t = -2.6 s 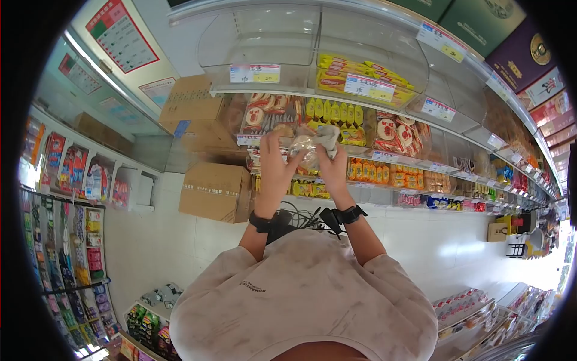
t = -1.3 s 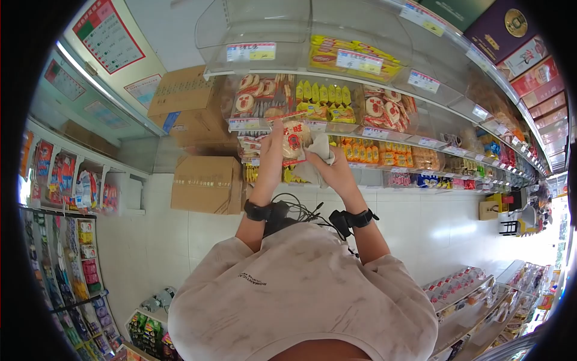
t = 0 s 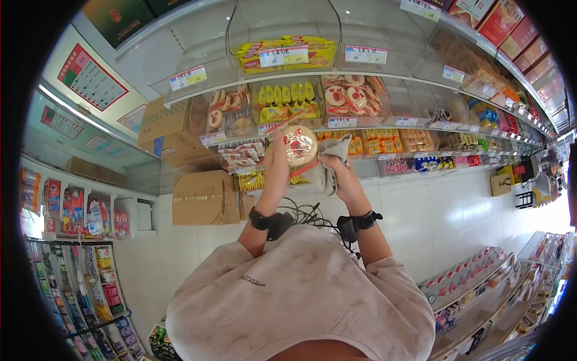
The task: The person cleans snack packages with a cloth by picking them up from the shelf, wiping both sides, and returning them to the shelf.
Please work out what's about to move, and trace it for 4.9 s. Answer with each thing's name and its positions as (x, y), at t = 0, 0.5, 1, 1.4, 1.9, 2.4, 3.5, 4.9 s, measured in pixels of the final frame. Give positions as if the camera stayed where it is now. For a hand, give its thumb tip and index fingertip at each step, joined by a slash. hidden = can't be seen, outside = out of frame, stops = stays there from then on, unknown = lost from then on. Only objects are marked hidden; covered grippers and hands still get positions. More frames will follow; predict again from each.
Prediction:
grey cleaning cloth: (330, 162) (333, 150) (310, 148) (314, 148) (281, 149) (262, 160) (371, 130) (378, 100)
round rice cracker pack with red print: (298, 146) (301, 144) (297, 136) (291, 141) (270, 140) (232, 154) (357, 142) (368, 93)
left hand: (272, 131)/(297, 139) (287, 130)/(291, 137) (287, 125)/(305, 122) (277, 124)/(286, 119) (265, 134)/(278, 143) (212, 146)/(226, 147) (355, 146)/(353, 140) (355, 109)/(353, 114)
right hand: (324, 151)/(322, 146) (315, 153)/(316, 144) (300, 148)/(302, 129) (302, 149)/(304, 141) (280, 159)/(284, 126) (250, 163)/(251, 158) (366, 131)/(366, 124) (376, 97)/(376, 93)

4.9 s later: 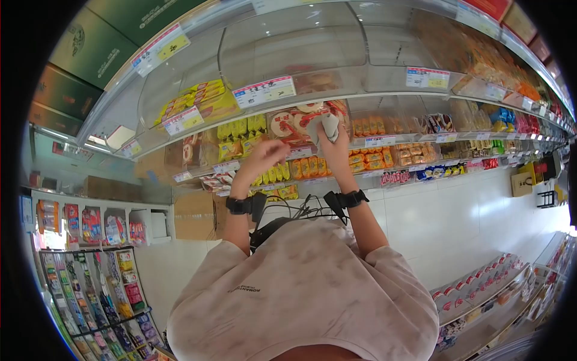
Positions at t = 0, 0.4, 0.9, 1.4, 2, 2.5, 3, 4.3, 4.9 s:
grey cleaning cloth: (325, 127) (316, 124) (257, 168) (247, 186) (240, 177) (207, 152) (188, 181) (227, 181) (232, 184)
round rice cracker pack with red print: hidden hidden hidden hidden (208, 142) (187, 153) (178, 161) (204, 171) (209, 174)
left hand: (287, 151)/(288, 154) (211, 204)/(195, 204) (136, 265)/(131, 260) (178, 168)/(181, 168) (212, 135)/(212, 130) (178, 162)/(180, 149) (178, 159)/(187, 159) (199, 168)/(206, 163) (205, 174)/(211, 165)
right hand: (319, 126)/(324, 118) (307, 125)/(315, 116) (248, 168)/(260, 156) (239, 180)/(251, 172) (228, 175)/(239, 168) (197, 157)/(205, 157) (199, 188)/(182, 166) (169, 284)/(154, 261) (195, 325)/(180, 310)

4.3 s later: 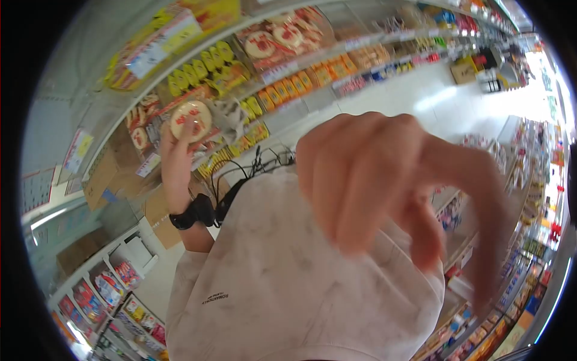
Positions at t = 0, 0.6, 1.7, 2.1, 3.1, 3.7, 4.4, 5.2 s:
grey cleaning cloth: (229, 118) (233, 122) (237, 124) (238, 124) (221, 107) (216, 88) (200, 114) (148, 150)
round rice cracker pack with red print: (191, 121) (198, 123) (201, 127) (202, 126) (182, 122) (198, 115) (182, 136) (157, 167)
left hand: (186, 117)/(189, 112) (194, 124)/(195, 114) (197, 124)/(196, 115) (197, 123)/(200, 117) (179, 118)/(182, 106) (198, 116)/(192, 104) (177, 136)/(165, 125) (173, 169)/(144, 147)
right hand: (381, 258)/(338, 243) (376, 299)/(353, 301) (393, 298)/(376, 297) (394, 297)/(376, 298) (270, 164)/(249, 149) (205, 96)/(202, 83) (195, 110)/(189, 109) (146, 153)/(150, 144)

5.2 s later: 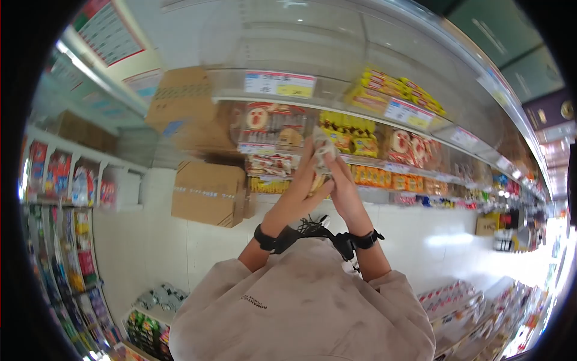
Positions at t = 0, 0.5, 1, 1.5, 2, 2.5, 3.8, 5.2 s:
grey cleaning cloth: (324, 153) (375, 178) (414, 200) (426, 216) (424, 200) (404, 212) (456, 189) (352, 156)
round rice cracker pack with red print: (318, 171) (334, 173) (390, 182) (395, 206) (380, 200) (378, 209) (421, 154) (417, 148)
left hand: (331, 185)/(319, 148) (344, 178)/(338, 169) (404, 176)/(405, 180) (420, 193)/(412, 198) (395, 204)/(392, 190) (379, 208)/(376, 197) (438, 166)/(438, 159) (268, 114)/(271, 116)
right hand: (330, 157)/(320, 149) (376, 174)/(368, 169) (410, 209)/(421, 191) (431, 211)/(420, 204) (430, 196)/(420, 192) (402, 205)/(392, 204) (456, 192)/(454, 188) (360, 155)/(353, 149)

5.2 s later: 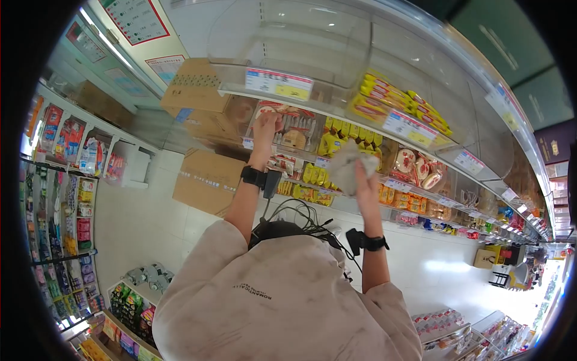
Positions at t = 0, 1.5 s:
grey cleaning cloth: (350, 166) (332, 146)
round rice cracker pack with red print: (268, 116) (318, 153)
left hand: (274, 114)/(278, 116) (306, 152)/(314, 137)
right hand: (357, 166)/(352, 160) (327, 139)/(327, 138)

